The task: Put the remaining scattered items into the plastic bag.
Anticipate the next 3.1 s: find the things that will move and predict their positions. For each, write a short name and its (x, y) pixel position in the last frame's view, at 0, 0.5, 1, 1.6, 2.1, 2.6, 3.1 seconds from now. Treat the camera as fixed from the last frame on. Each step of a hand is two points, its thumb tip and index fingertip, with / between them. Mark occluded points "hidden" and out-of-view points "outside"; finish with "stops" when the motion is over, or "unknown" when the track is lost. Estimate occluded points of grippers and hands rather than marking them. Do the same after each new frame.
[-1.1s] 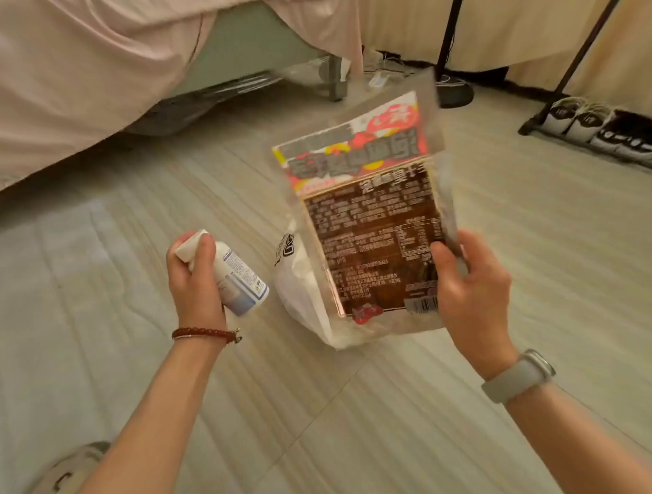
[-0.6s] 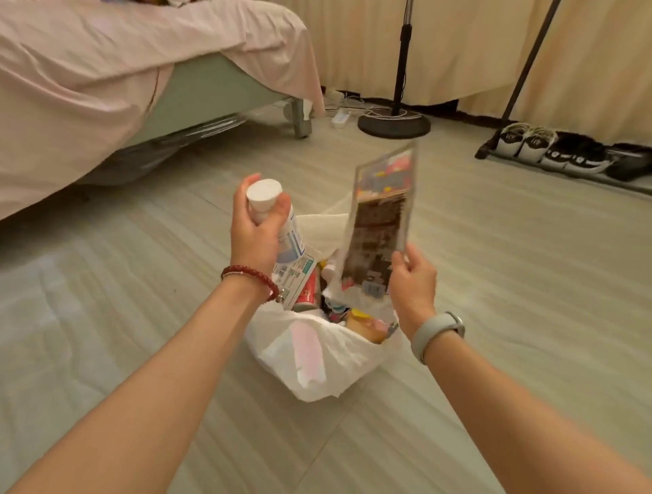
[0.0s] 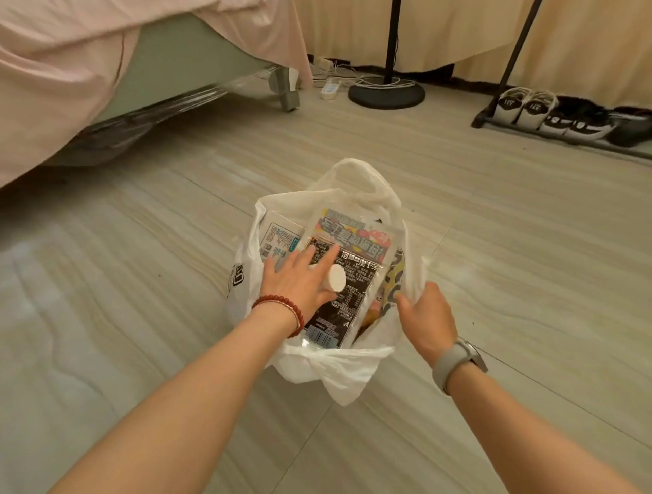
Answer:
white bottle with blue label: (328, 278) (318, 334) stops
stack of round gray coasters with cup print: outside outside outside outside outside (119, 406) (285, 288)
round tan coaster with spotted mug print: hidden hidden hidden outside outside (284, 299) (350, 282)
left hand: (336, 287)/(334, 239) (349, 327)/(340, 293) (265, 470)/(274, 437) outside outside (96, 396)/(83, 373) (277, 301)/(250, 289)
right hand: (397, 291)/(411, 295) (390, 303)/(397, 273) (323, 449)/(318, 437) outside outside (311, 308)/(308, 302) (401, 319)/(426, 302)

